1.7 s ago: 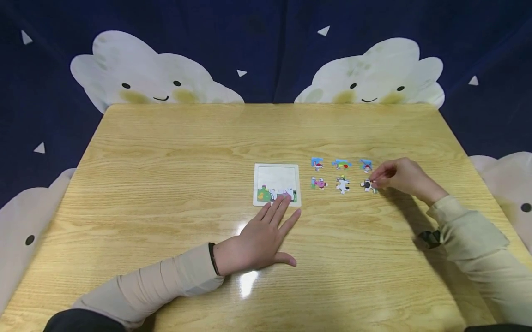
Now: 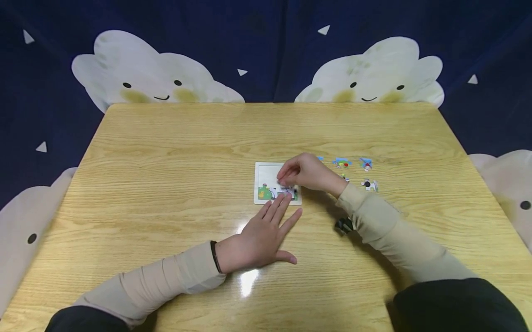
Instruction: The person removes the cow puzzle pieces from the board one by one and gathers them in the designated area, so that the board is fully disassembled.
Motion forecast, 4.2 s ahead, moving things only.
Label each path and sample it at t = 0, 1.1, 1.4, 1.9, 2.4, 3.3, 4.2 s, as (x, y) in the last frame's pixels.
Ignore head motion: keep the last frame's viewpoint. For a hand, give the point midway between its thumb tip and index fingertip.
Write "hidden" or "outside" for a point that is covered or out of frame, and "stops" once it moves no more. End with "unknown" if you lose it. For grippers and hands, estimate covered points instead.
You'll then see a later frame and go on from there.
green and yellow corner puzzle piece: (265, 192) (265, 193) (265, 192) (270, 190) (313, 190) (324, 203) hidden
right hand: (282, 181) (267, 182) (267, 183) (271, 185) (315, 183) (324, 196) (281, 186)

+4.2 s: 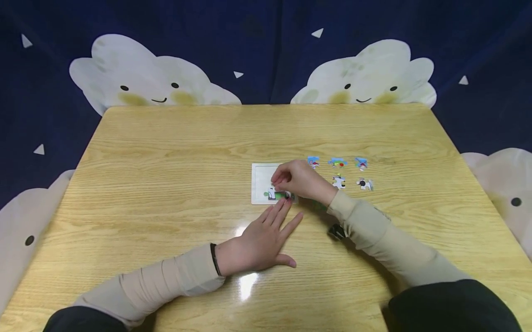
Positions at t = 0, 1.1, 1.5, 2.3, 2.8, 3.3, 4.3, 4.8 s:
edge puzzle piece with cow front legs and grass: (274, 193) (272, 195) (273, 192) (318, 188) (340, 200) (343, 205) (348, 204) (348, 204)
right hand: (277, 186) (274, 189) (276, 187) (322, 182) (344, 195) (346, 198) (296, 182) (288, 184)

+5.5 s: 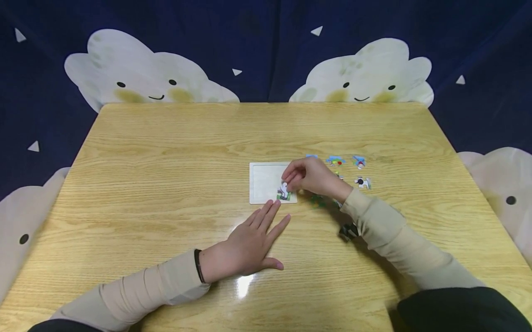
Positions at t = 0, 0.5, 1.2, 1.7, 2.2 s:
corner puzzle piece with cow hind legs and grass: (283, 192) (302, 185) (364, 199) (374, 203) (370, 205)
right hand: (287, 184) (308, 179) (367, 193) (378, 195) (375, 198)

